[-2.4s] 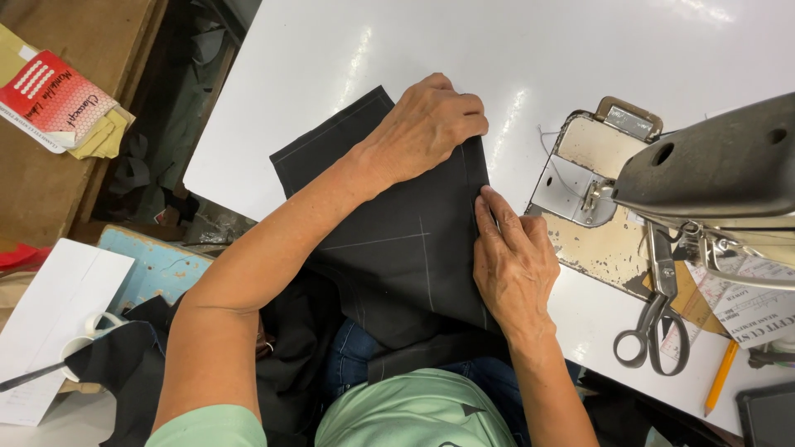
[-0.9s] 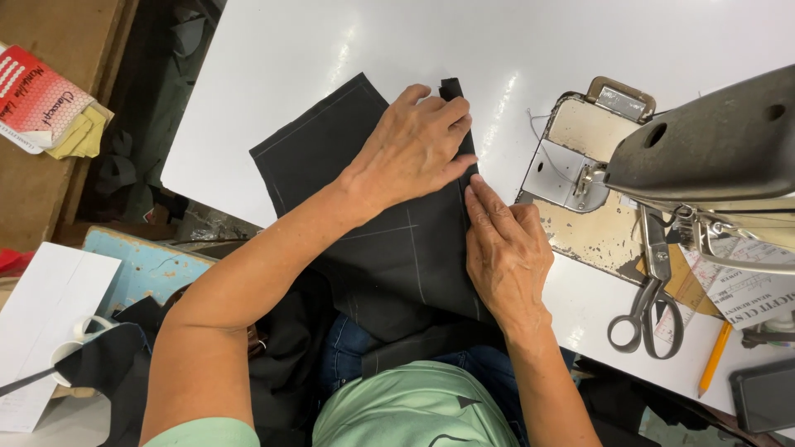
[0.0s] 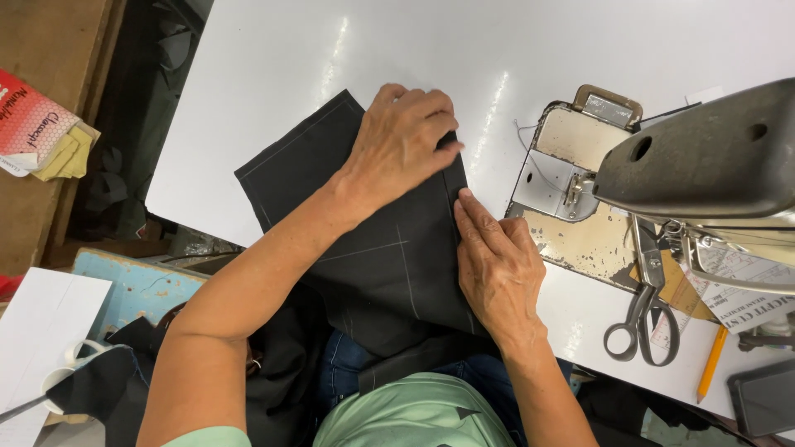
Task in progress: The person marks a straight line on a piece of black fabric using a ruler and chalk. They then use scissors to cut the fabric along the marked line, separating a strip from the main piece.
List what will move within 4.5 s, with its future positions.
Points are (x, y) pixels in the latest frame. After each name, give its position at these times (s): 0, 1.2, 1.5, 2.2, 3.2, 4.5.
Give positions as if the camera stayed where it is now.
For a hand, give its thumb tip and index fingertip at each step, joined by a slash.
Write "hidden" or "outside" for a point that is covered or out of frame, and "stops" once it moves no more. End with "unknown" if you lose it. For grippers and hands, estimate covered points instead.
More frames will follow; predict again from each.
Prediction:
black fabric panel with chalk lines: (368, 278) (368, 277) (366, 278) (355, 262) stops
left hand: (459, 142)/(449, 131) (467, 176)/(449, 127) (454, 137)/(445, 121) (448, 108)/(442, 122) (462, 170)/(445, 165) (464, 209)/(451, 167)
right hand: (476, 231)/(456, 205) (476, 229)/(454, 205) (473, 228)/(453, 205) (461, 204)/(442, 178) (478, 252)/(457, 229) (468, 255)/(451, 232)

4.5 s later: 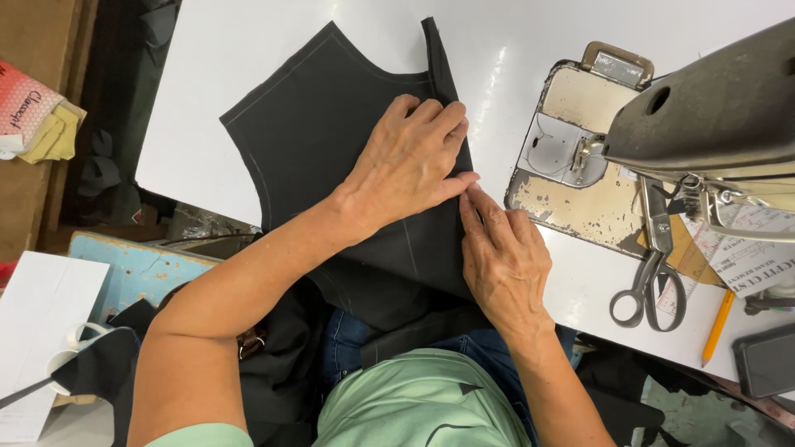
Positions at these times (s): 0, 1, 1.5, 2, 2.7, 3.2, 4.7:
black fabric panel with chalk lines: (365, 236) (380, 226) (377, 222) (375, 225) (365, 144) (355, 178) (354, 190)
left hand: (473, 174)/(459, 130) (477, 132)/(465, 115) (473, 141)/(467, 116) (467, 112)/(460, 109) (454, 5)/outside (450, 87)/(460, 97) (468, 138)/(457, 124)
right hand: (479, 220)/(461, 197) (483, 217)/(471, 194) (488, 218)/(475, 195) (487, 218)/(472, 194) (475, 118)/(461, 87) (465, 172)/(479, 124) (486, 221)/(461, 198)

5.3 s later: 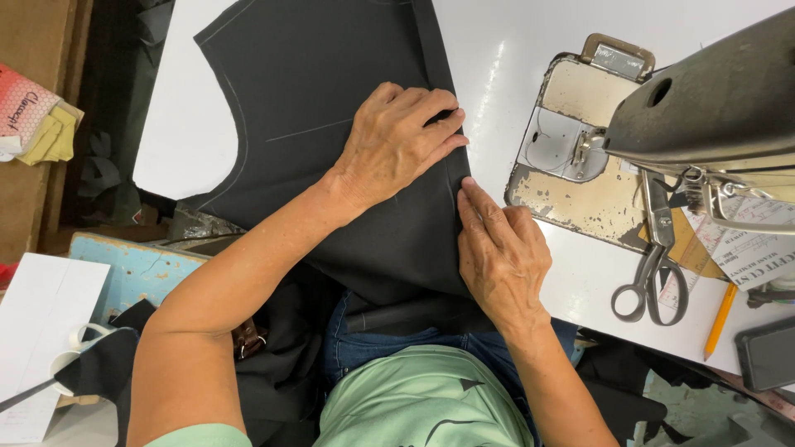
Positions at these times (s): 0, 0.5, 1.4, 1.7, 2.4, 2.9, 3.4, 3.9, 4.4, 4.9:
black fabric panel with chalk lines: (353, 189) (360, 190) (362, 195) (363, 190) (356, 198) (342, 111) (339, 119) stops
left hand: (466, 133)/(455, 117) (468, 158)/(462, 117) (464, 115)/(459, 98) (467, 133)/(456, 107) (448, 110)/(451, 101) (465, 42)/(472, 46) (466, 96)/(464, 101) (474, 122)/(460, 116) stops
right hand: (483, 211)/(461, 193) (480, 215)/(464, 196) (482, 216)/(465, 194) (485, 213)/(468, 193) (473, 210)/(459, 188) (479, 133)/(459, 103) (478, 202)/(500, 167) (487, 206)/(469, 186) stops

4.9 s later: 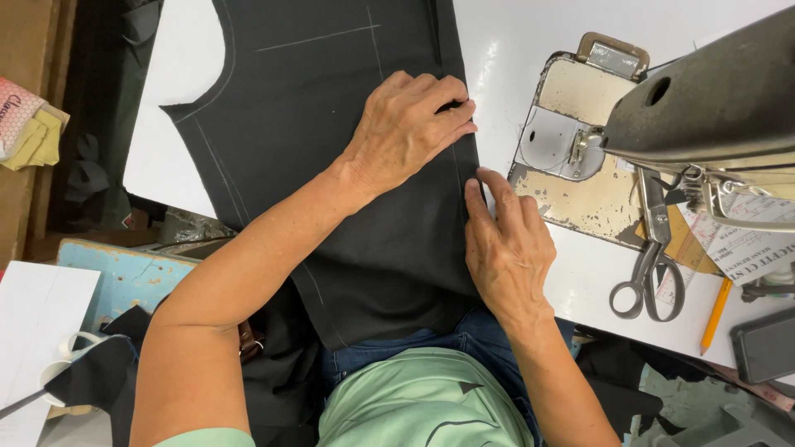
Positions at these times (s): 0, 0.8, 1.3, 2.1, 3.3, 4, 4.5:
left hand: (474, 118)/(461, 110) (478, 141)/(460, 113) (476, 126)/(464, 105) (475, 151)/(473, 166) (475, 160)/(472, 173) (489, 190)/(476, 169) (489, 207)/(476, 160)
right hand: (494, 206)/(470, 185) (491, 202)/(473, 182) (486, 203)/(473, 182) (483, 208)/(470, 190) (499, 260)/(481, 232) (498, 256)/(481, 233) (505, 252)/(485, 231)

